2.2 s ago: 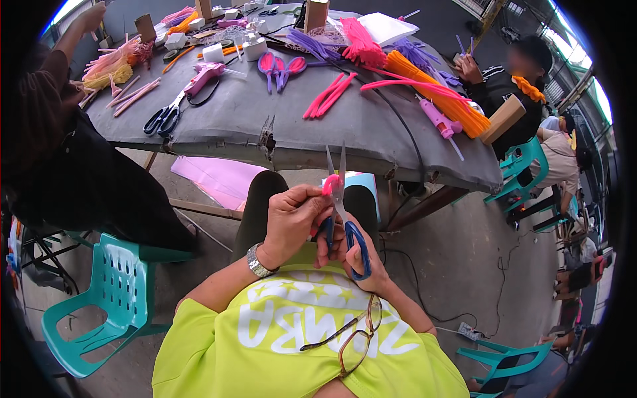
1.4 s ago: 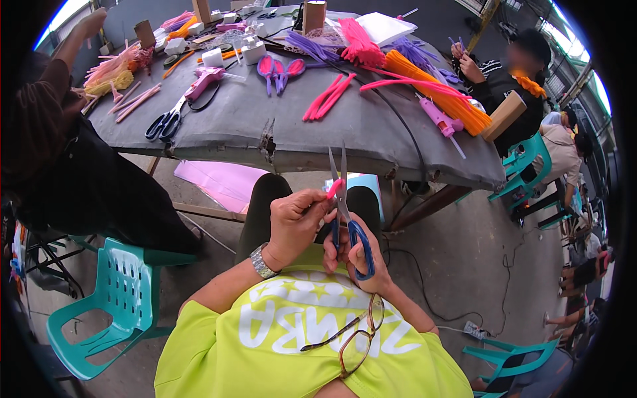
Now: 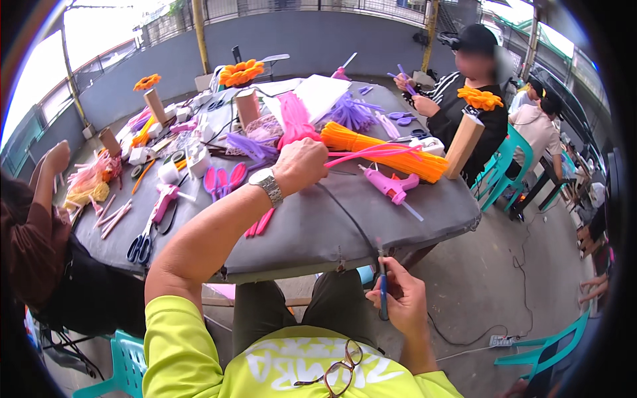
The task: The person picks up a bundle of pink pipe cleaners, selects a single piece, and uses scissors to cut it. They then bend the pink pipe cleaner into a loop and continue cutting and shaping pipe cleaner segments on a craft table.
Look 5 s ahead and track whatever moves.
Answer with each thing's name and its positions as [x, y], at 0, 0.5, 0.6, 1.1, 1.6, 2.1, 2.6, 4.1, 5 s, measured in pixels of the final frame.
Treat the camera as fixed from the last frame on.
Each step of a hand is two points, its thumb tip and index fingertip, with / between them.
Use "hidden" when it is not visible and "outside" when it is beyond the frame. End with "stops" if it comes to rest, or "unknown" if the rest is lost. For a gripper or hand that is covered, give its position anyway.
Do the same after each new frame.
blue-handled scissors: [382, 277] [379, 214] [375, 212] [378, 221] stops
pink pipe cleaner: [370, 152] [369, 149] [366, 149] [334, 136] [291, 154] [277, 184] [271, 176] [279, 188] [309, 228]
pink pipe cleaner: hidden hidden hidden [322, 163] [311, 222] [295, 212] stops
left hand: [324, 171]/[318, 167] [321, 158]/[324, 154] [314, 159]/[318, 154] [291, 160]/[295, 155] [302, 202]/[305, 203] [313, 220]/[317, 223] [297, 213]/[299, 210] [297, 231]/[300, 229] [307, 262]/[314, 253]
right hand: [371, 290]/[380, 262] [397, 237]/[403, 226] [391, 218]/[396, 205] [361, 136]/[360, 129] [317, 169]/[316, 160] [300, 198]/[303, 186] [318, 226]/[307, 224] [301, 252]/[297, 248] [318, 264]/[316, 254]

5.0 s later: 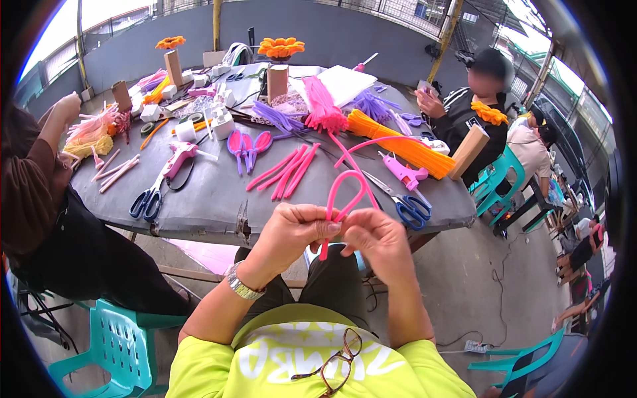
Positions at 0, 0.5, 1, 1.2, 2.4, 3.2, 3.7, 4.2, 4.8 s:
blue-handled scissors: [397, 199] [397, 199] [392, 195] [393, 196] [338, 241] [336, 233] [371, 218] [408, 205] [402, 196]
pink pipe cleaner: [345, 192] [335, 234] [301, 223] [291, 209] [308, 210] [316, 228] [315, 232] [279, 148] [274, 168]
left hand: [337, 226]/[342, 219] [334, 265]/[338, 262] [302, 251]/[310, 248] [297, 234]/[302, 234] [311, 236]/[314, 230] [315, 249]/[319, 246] [313, 252]/[317, 251] [262, 161]/[259, 157] [368, 190]/[340, 197]
right hand: [348, 228]/[345, 220] [342, 205]/[341, 210] [406, 193]/[409, 186] [405, 209]/[405, 196] [361, 266]/[324, 251] [355, 256]/[323, 239] [367, 242]/[357, 232] [412, 224]/[412, 202] [412, 215]/[414, 202]

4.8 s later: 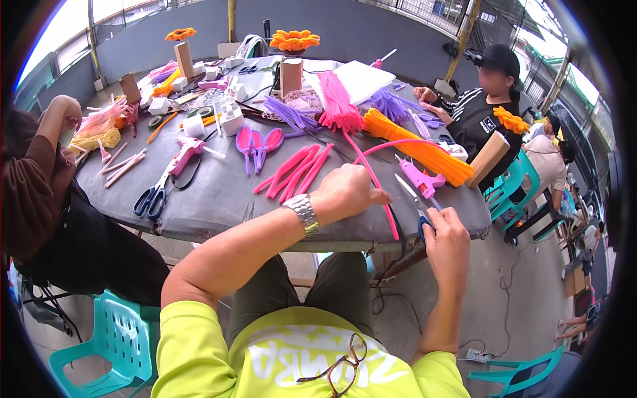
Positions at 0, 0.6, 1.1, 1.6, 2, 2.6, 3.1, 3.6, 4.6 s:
pink pipe cleaner: [376, 183] [365, 175] [367, 200] [357, 251] [338, 258] [308, 244] [326, 201] [323, 198] [332, 228]
left hand: [383, 196]/[354, 202] [377, 173]/[362, 193] [374, 186]/[371, 197] [340, 259]/[341, 253] [304, 266]/[308, 259] [252, 249]/[251, 244] [300, 257]/[307, 241] [313, 269]/[318, 257] [313, 285]/[322, 276]
right hand: [427, 226]/[431, 212] [378, 217]/[388, 208] [375, 234]/[379, 227] [378, 264]/[371, 241] [376, 264]/[372, 249] [395, 245]/[389, 233] [346, 256]/[345, 247] [332, 249]/[332, 241] [342, 249]/[337, 246]

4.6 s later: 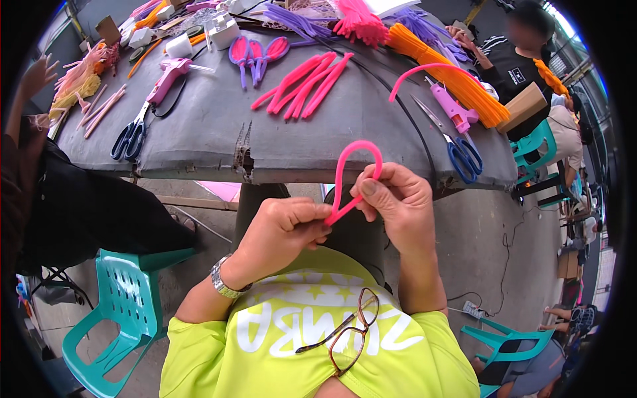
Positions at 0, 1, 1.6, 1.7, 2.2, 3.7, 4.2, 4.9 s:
blue-handled scissors: [447, 137] [447, 137] [446, 138] [444, 139] [478, 159] [390, 174] [445, 182] [464, 166]
pink pipe cleaner: [356, 154] [365, 225] [352, 150] [351, 148] [354, 142] [364, 168] [369, 157] hidden
left hand: [325, 226]/[336, 215] [332, 266]/[341, 260] [332, 205]/[338, 194] [334, 203]/[342, 191] [335, 197]/[341, 185] [333, 207]/[338, 198] [325, 201]/[334, 188] [383, 65]/[367, 62]
right hand: [366, 182]/[359, 178] [399, 190]/[400, 182] [467, 156]/[471, 146] [464, 162]/[467, 150] [473, 196]/[479, 154] [416, 229]/[365, 173] [425, 220]/[422, 182] [467, 190]/[478, 165]

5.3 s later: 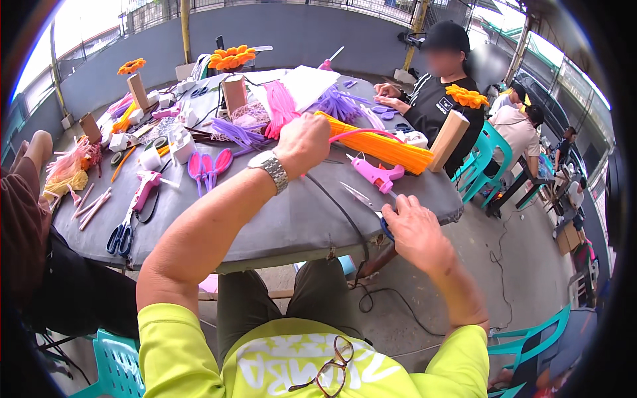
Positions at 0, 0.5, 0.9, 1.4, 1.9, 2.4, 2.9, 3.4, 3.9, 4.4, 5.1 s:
pink pipe cleaner: [348, 133] [335, 220] [305, 226] [285, 232] [280, 231] [276, 232] [277, 229] [279, 232] [288, 267] [297, 280] [271, 243]
left hand: [320, 141]/[318, 143] [304, 234]/[299, 230] [286, 261]/[289, 260] [295, 276]/[303, 265] [299, 288]/[306, 277] [299, 287]/[307, 279] [303, 292]/[308, 284] [306, 295]/[309, 289] [289, 305]/[295, 296] [297, 316]/[308, 306] [280, 282]/[286, 271]
right hand: [398, 225]/[392, 211] [371, 214]/[368, 201] [328, 236]/[328, 227] [300, 238]/[303, 230] [294, 234]/[296, 228] [290, 233]/[292, 228] [292, 230]/[292, 225] [294, 232]/[295, 227] [306, 255]/[297, 262] [311, 247]/[300, 246] [402, 230]/[397, 209]

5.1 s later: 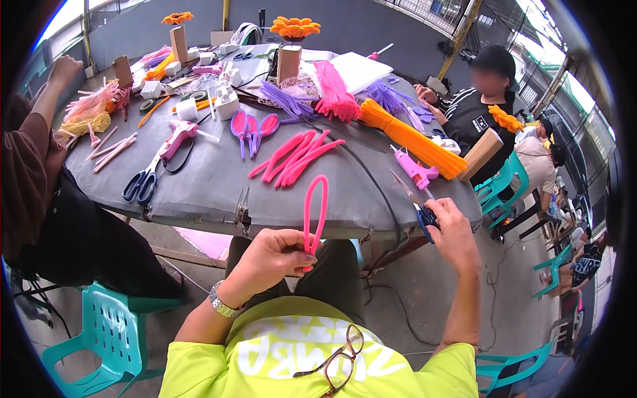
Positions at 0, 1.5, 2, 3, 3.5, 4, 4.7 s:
blue-handled scissors: [417, 206] [343, 252] [355, 251] [359, 246] [392, 255] [418, 202] [416, 195]
pink pipe cleaner: [316, 214] [326, 230] [331, 236] [332, 246] [328, 255] [314, 278] hidden
left hand: [313, 255]/[320, 245] [324, 267]/[330, 259] [326, 270]/[333, 262] [319, 273]/[323, 270] [313, 284]/[317, 280] [288, 298]/[296, 291] [289, 285]/[295, 279]
right hand: [429, 227]/[429, 205] [363, 291]/[336, 246] [376, 294]/[344, 246] [382, 282]/[350, 243] [391, 287]/[380, 256] [435, 224]/[428, 203] [306, 299]/[302, 270]

